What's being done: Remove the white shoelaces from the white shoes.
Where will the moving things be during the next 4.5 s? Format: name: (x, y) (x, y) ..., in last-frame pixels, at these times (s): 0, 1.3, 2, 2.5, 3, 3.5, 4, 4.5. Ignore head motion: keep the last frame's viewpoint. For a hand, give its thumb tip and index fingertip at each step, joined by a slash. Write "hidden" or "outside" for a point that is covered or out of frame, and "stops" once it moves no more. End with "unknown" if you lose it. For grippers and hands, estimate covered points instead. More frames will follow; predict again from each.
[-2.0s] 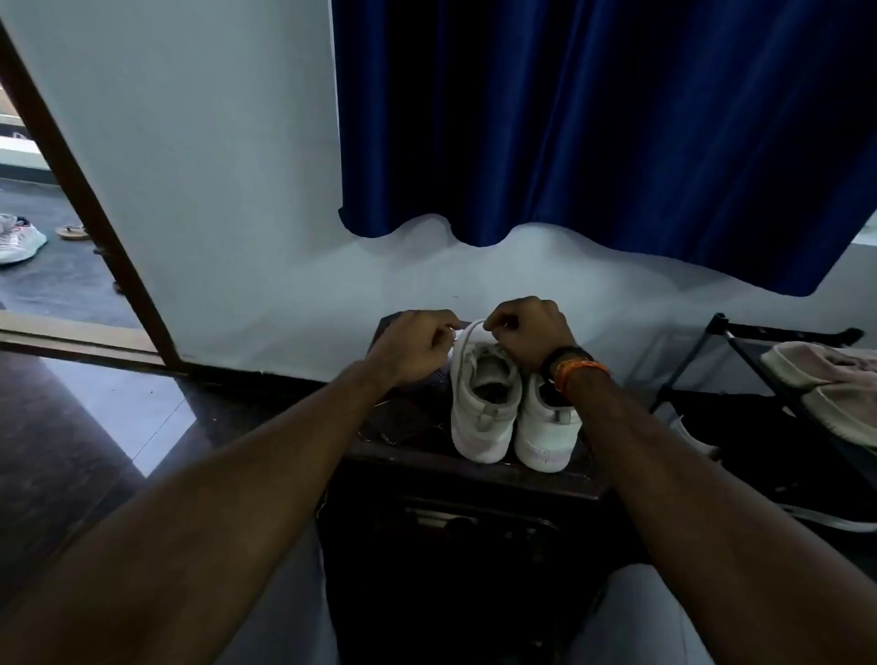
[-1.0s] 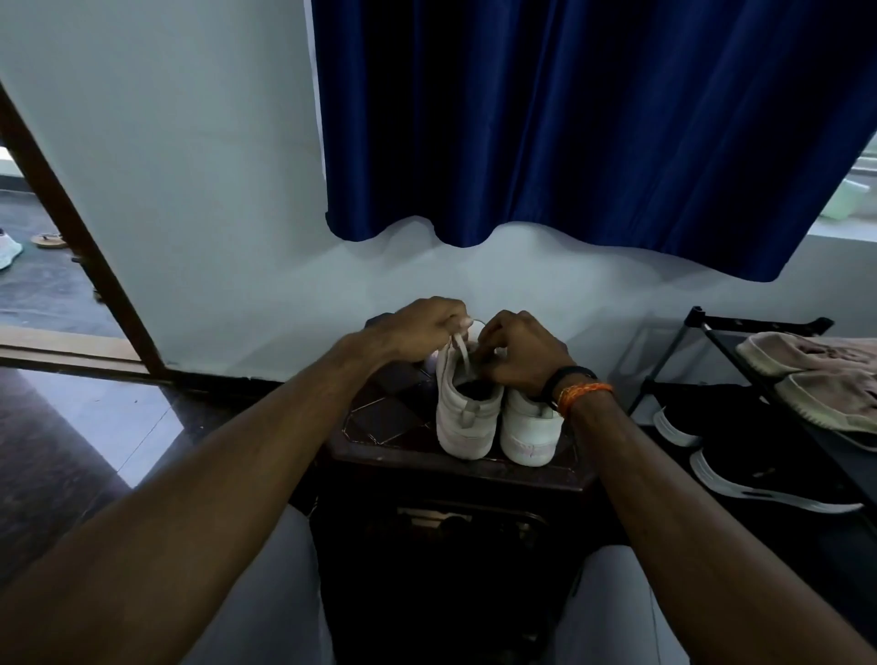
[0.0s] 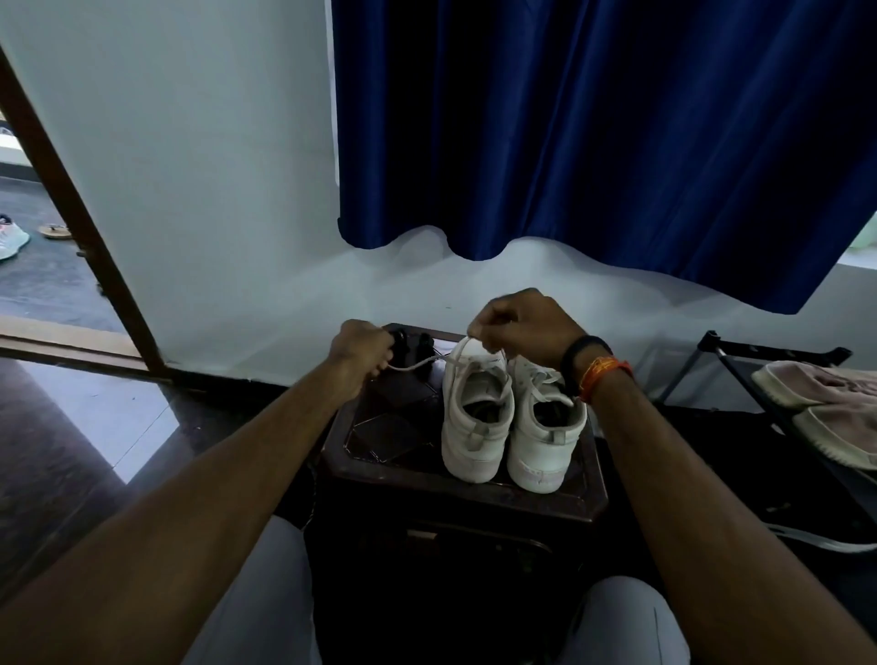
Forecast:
white shoelace: (445, 358) (509, 345) (496, 354) (509, 363) (499, 366) (486, 357) (498, 366) (486, 360)
left hand: (388, 342)/(390, 349) (500, 374)/(496, 385) (518, 326)/(519, 328) (502, 332)/(512, 348) (476, 373)/(486, 366) (471, 365)/(494, 345) (469, 366)/(489, 363) (467, 362)/(486, 338)
right hand: (483, 333)/(475, 336) (521, 354)/(508, 342) (614, 342)/(597, 335) (543, 367)/(525, 363) (507, 384)/(516, 387) (504, 374)/(524, 378) (504, 367)/(523, 379) (507, 375)/(524, 384)

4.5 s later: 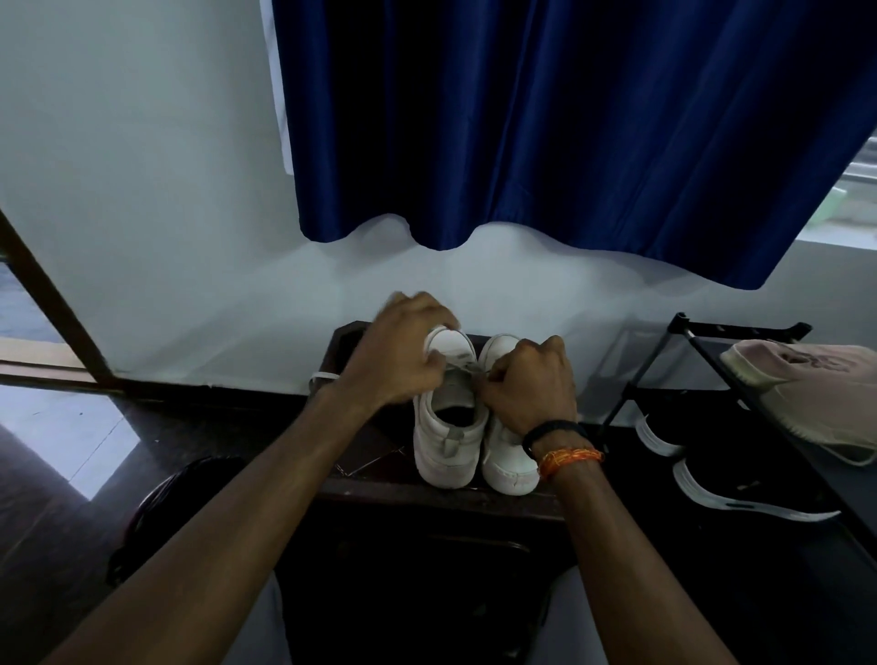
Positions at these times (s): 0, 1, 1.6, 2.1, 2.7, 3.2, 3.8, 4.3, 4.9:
white shoelace: (454, 359) (461, 363) (420, 368) (419, 365) (433, 365) (436, 365) (430, 374) (432, 341) (449, 368)
left hand: (434, 363)/(453, 336) (446, 379)/(468, 357) (390, 311)/(389, 315) (390, 355)/(384, 330) (434, 381)/(419, 393) (422, 384)/(408, 397) stops
right hand: (477, 374)/(495, 382) (470, 369)/(494, 378) (473, 369)/(493, 390) (470, 374)/(455, 347) (447, 366)/(451, 366) (448, 364)/(453, 374) (441, 380)/(432, 367) (455, 363)/(446, 338) (497, 357)/(488, 342)

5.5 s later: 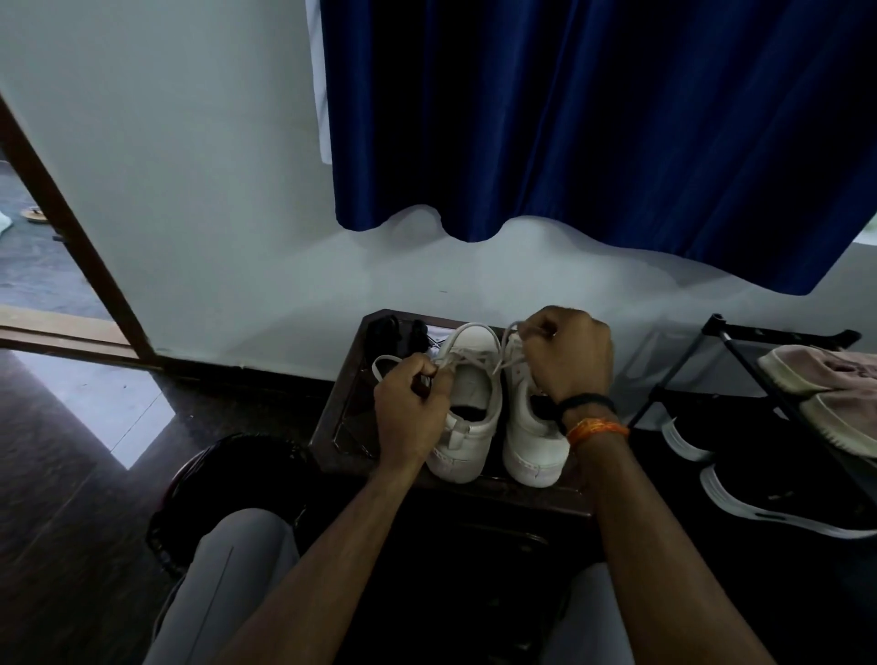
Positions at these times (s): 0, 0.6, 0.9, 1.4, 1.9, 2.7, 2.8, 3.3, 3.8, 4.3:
white shoelace: (480, 359) (479, 359) (487, 361) (479, 359) (470, 344) (481, 356) (484, 359) (436, 347) (386, 360) (422, 360)
left hand: (446, 369)/(437, 389) (446, 377)/(439, 366) (460, 375)/(478, 355) (467, 365)/(476, 358) (467, 359)/(477, 346) (462, 362)/(483, 350) (462, 359)/(478, 353) (394, 297)/(394, 294) (480, 359)/(491, 359) (402, 319)/(412, 308)
right hand: (527, 327)/(521, 333) (513, 335)/(519, 351) (537, 331)/(540, 323) (480, 362)/(501, 380) (478, 359)/(505, 373) (494, 367)/(498, 368) (494, 366)/(501, 373) stops

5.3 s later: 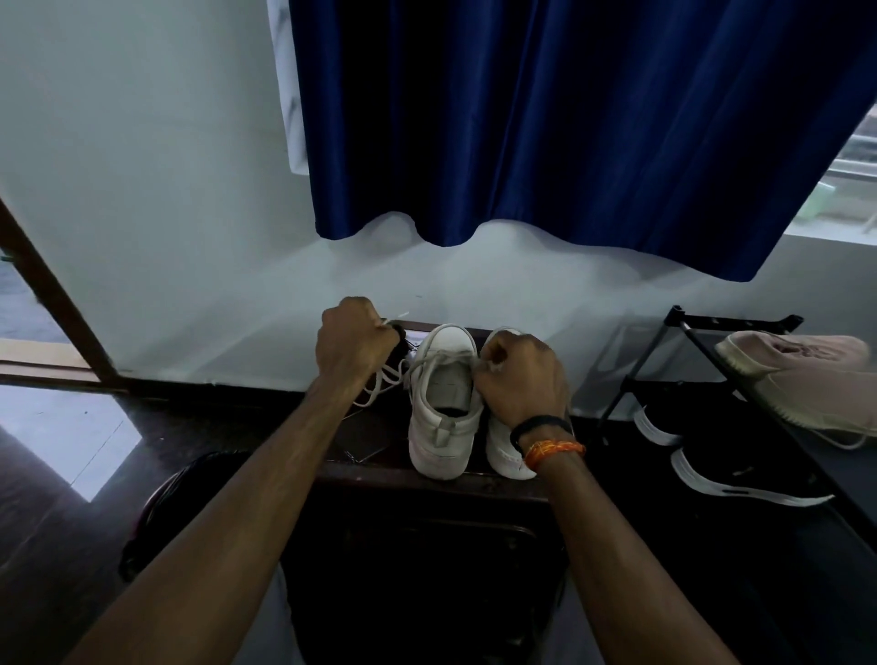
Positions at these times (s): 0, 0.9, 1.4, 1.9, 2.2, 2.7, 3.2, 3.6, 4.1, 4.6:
white shoelace: (396, 367) (431, 361) (435, 336) (461, 356) (429, 358) (437, 336) (456, 355) (427, 359) (433, 340) (466, 360)
left hand: (383, 333)/(382, 331) (425, 379)/(418, 369) (423, 374)/(424, 364) (422, 375)/(440, 369) (421, 372)/(421, 384) (420, 373)/(416, 389) (420, 373)/(415, 388) (419, 368)/(412, 387) (422, 368)/(411, 389) (422, 367)/(419, 386)
right hand: (484, 364)/(481, 358) (443, 365)/(447, 367) (438, 346)/(449, 342) (516, 316)/(513, 317) (441, 366)/(431, 353) (467, 345)/(457, 328) (504, 334)/(507, 343) (445, 364)/(442, 363) (456, 350)/(452, 335) (519, 328)/(509, 335)

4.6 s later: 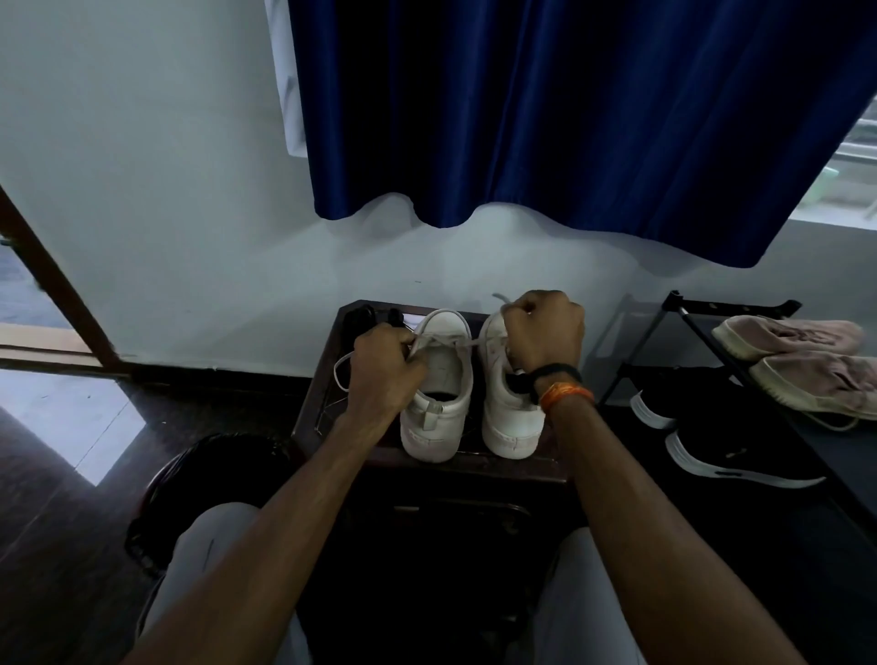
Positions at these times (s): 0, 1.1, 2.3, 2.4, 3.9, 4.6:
white shoelace: (463, 341) (447, 334) (452, 335) (457, 337) (443, 329) (366, 351)
left hand: (419, 348)/(416, 367) (428, 323)/(439, 332) (443, 338)/(461, 319) (451, 343)/(464, 335) (415, 313)/(412, 317) (461, 339)/(458, 338)
right hand: (515, 310)/(506, 317) (472, 342)/(479, 329) (476, 340)/(481, 340) (475, 339)/(480, 339) (474, 341)/(484, 344) (481, 342)/(483, 348)

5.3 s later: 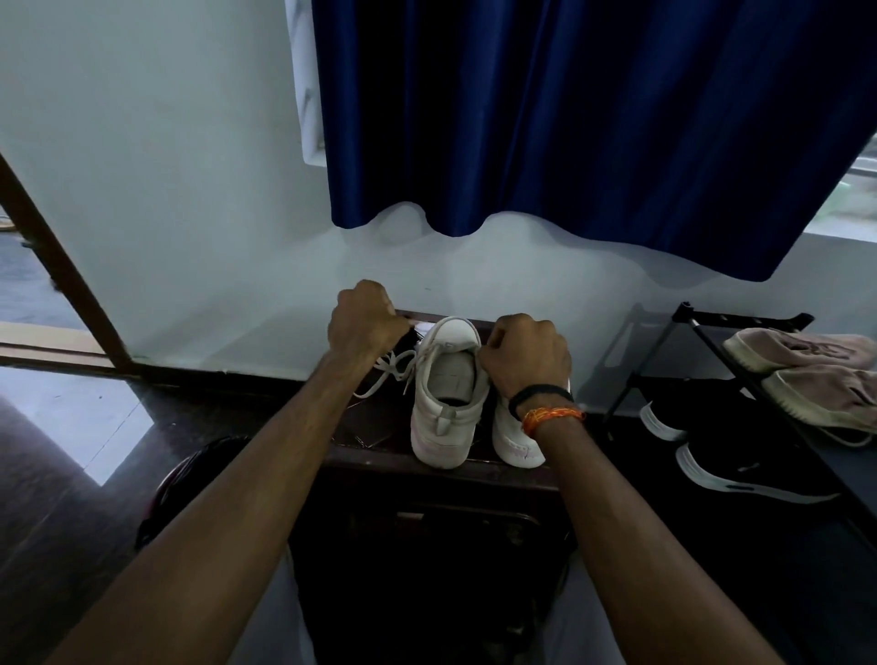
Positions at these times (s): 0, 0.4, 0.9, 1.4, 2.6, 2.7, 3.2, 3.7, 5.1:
white shoelace: (393, 362) (437, 345) (432, 345) (455, 328) (459, 342) (457, 344) (450, 344) (453, 335) (428, 342)
left hand: (392, 328)/(391, 318) (439, 368)/(430, 354) (431, 362)/(433, 346) (428, 363)/(437, 347) (426, 364)/(433, 354) (426, 365)/(433, 355) (426, 367)/(430, 367) (426, 369)/(425, 368) (429, 351)/(426, 373)
right hand: (490, 349)/(491, 345) (448, 354)/(448, 346) (447, 351)/(447, 352) (475, 328)/(476, 310) (515, 322)/(522, 327) (494, 322)/(497, 313) (466, 341)/(473, 329) (500, 317)/(508, 324) (451, 346)/(455, 351)

